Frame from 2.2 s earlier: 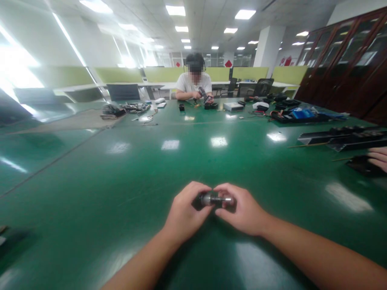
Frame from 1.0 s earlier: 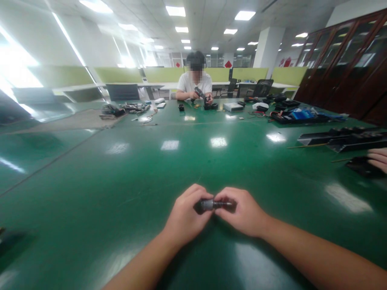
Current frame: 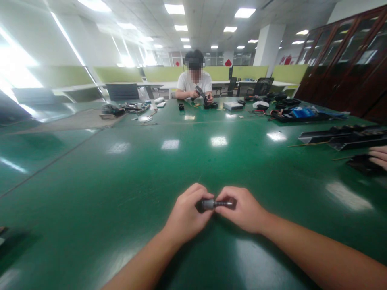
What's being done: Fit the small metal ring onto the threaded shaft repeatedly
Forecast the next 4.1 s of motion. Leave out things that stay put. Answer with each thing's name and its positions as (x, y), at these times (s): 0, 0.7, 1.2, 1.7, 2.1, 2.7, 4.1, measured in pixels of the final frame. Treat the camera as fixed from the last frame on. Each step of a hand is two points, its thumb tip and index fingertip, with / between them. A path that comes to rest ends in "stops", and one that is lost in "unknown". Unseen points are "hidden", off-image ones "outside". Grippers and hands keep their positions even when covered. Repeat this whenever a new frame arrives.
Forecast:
metal cylinder with threaded shaft: (212, 205) (211, 203) (211, 203) (210, 203) (209, 202) (207, 199) (196, 190)
left hand: (211, 207)/(214, 202) (211, 205)/(213, 200) (210, 206)/(213, 200) (209, 205)/(212, 200) (209, 204)/(211, 198) (207, 201)/(209, 196) (199, 193)/(196, 186)

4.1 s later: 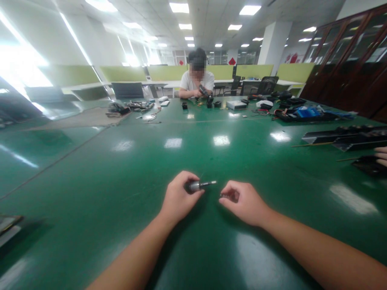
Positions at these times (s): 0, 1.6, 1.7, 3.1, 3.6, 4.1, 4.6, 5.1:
metal cylinder with threaded shaft: (198, 186) hidden outside outside (124, 240) (176, 215) (206, 200) (209, 204)
small metal ring: (221, 196) (219, 208) (217, 215) hidden hidden hidden hidden hidden
right hand: (222, 200)/(222, 198) (217, 215)/(220, 213) (218, 223)/(221, 219) (227, 223)/(229, 223) (227, 223)/(229, 224) (225, 223)/(228, 224) (219, 216)/(224, 214) (220, 218)/(225, 217)

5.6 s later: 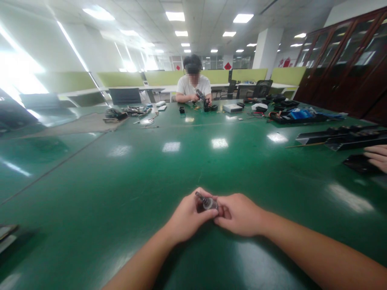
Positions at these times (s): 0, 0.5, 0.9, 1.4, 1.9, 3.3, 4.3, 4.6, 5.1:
left hand: (218, 211)/(213, 201) (207, 201)/(207, 193) (209, 206)/(212, 196) (210, 207)/(211, 200) (210, 207)/(211, 201) (210, 209)/(212, 202) (207, 206)/(209, 200) stops
right hand: (218, 220)/(222, 218) (218, 219)/(221, 214) (218, 212)/(217, 203) (219, 211)/(215, 203) (218, 210)/(214, 205) (216, 209)/(216, 209) (217, 206)/(215, 206) stops

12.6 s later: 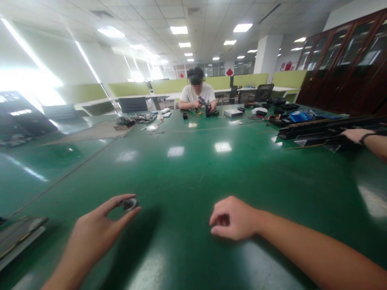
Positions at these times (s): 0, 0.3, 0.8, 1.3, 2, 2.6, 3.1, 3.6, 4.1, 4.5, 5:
metal cylinder with threaded shaft: hidden (201, 195) (204, 198) (204, 202) (203, 198) (203, 199) (208, 199) stops
right hand: (213, 234)/(212, 228) (214, 223)/(214, 220) (214, 216)/(214, 215) (214, 220)/(213, 217) (214, 222)/(213, 221) (213, 215)/(214, 210) (215, 208)/(212, 197) (217, 205)/(211, 199) (216, 206)/(211, 203) stops

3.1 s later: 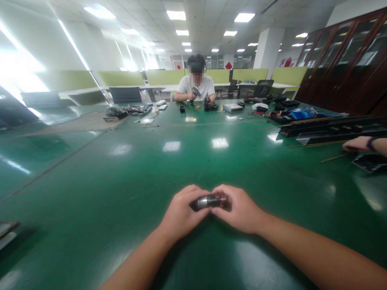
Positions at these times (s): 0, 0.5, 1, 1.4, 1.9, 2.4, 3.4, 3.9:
left hand: (209, 207)/(212, 198) (209, 208)/(208, 199) (210, 208)/(208, 201) (207, 208)/(209, 202) (208, 207)/(209, 201) (208, 208)/(208, 201) (206, 206)/(205, 199) (205, 206)/(204, 199)
right hand: (215, 211)/(212, 199) (218, 208)/(211, 201) (216, 209)/(212, 205) (215, 211)/(213, 207) (215, 210)/(213, 207) (215, 210)/(214, 207) (217, 206)/(216, 205) (216, 206)/(217, 205)

